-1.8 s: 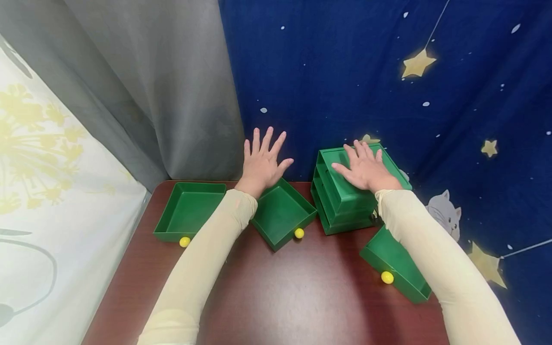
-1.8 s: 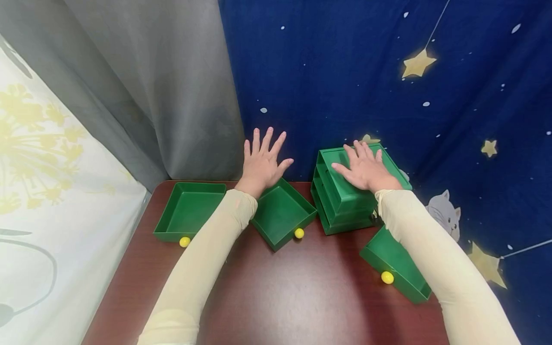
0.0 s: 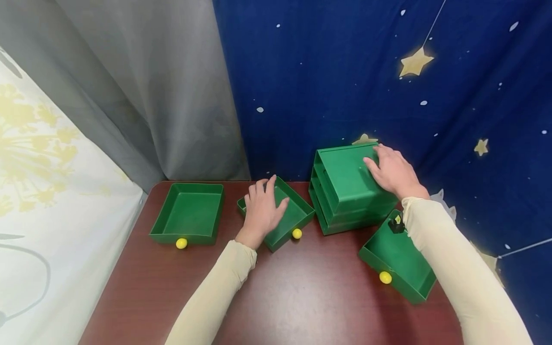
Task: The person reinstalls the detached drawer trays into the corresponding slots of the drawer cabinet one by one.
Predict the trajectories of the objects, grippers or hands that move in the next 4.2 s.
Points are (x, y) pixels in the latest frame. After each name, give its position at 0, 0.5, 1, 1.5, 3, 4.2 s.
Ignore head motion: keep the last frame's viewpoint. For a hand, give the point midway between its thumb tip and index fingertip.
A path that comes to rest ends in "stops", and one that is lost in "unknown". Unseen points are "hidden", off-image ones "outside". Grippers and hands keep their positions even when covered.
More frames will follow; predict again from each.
left hand: (276, 186) (283, 213) (288, 229) (292, 234) (296, 235) (289, 239)
right hand: (365, 151) (380, 151) (391, 159) (390, 165) (394, 165) (395, 165)

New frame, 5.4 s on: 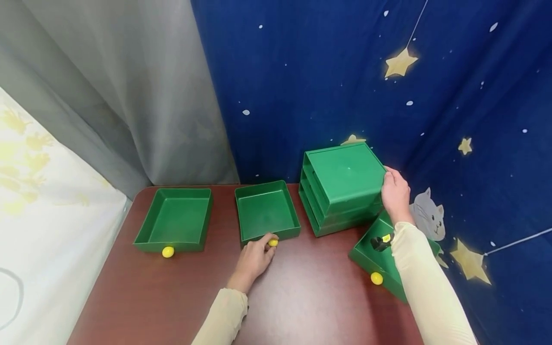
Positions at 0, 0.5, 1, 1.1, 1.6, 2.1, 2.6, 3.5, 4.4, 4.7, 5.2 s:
green drawer tray with yellow knob: (267, 213) (267, 213) (267, 212) (266, 213) (267, 217) (264, 217) (263, 217) (272, 220) (281, 224) stops
left hand: (271, 244) (268, 252) (270, 246) (268, 246) (253, 246) (244, 242) (239, 239) (245, 236) (252, 237) (253, 235) (255, 231)

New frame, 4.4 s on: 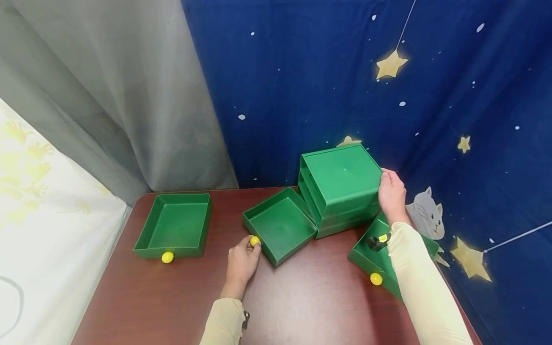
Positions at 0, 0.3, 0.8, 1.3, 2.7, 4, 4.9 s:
green drawer tray with yellow knob: (279, 226) (281, 226) (283, 225) (286, 222) (293, 218) (296, 216) (300, 216)
left hand: (251, 240) (252, 238) (254, 234) (255, 229) (266, 220) (274, 217) (283, 215)

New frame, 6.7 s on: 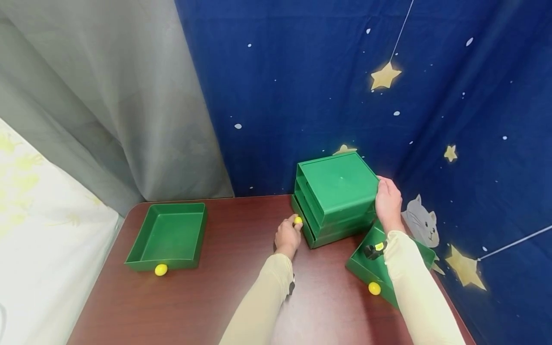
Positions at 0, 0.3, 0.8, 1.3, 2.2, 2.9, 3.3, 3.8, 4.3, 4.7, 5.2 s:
left hand: (294, 219) (296, 218) (297, 217) (297, 217) (270, 221) (224, 237) (200, 246) (168, 264) (155, 272) (152, 271) (149, 269)

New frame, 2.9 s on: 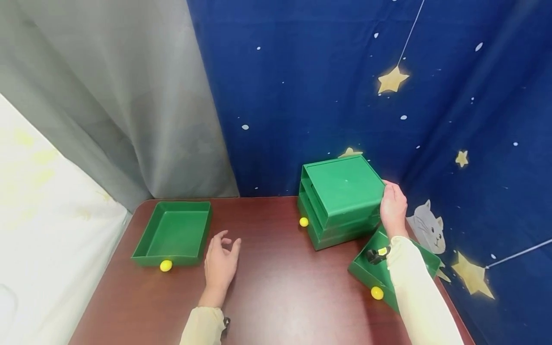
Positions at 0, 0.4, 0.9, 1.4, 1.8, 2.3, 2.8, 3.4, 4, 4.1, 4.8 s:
left hand: (228, 236) (205, 244) (173, 261) (160, 267) (157, 267) (155, 265) (158, 265) (158, 264) (156, 263) (155, 263) (158, 258)

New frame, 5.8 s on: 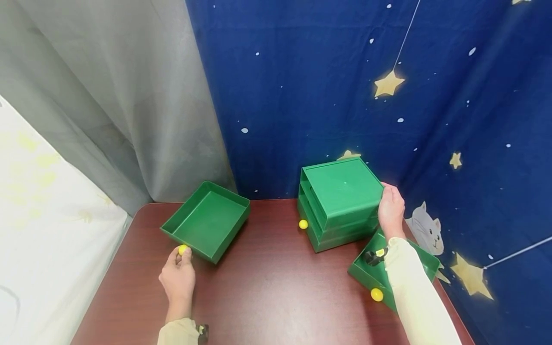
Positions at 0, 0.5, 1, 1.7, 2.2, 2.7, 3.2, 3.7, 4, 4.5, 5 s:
green drawer tray with yellow knob: (207, 222) (218, 222) (227, 221) (239, 220) (249, 221) (261, 220) (267, 221) (274, 224) (275, 225) (278, 226) (281, 226)
left hand: (177, 247) (185, 244) (192, 241) (204, 239) (211, 237) (223, 236) (229, 235) (234, 236) (236, 236) (239, 235) (240, 232)

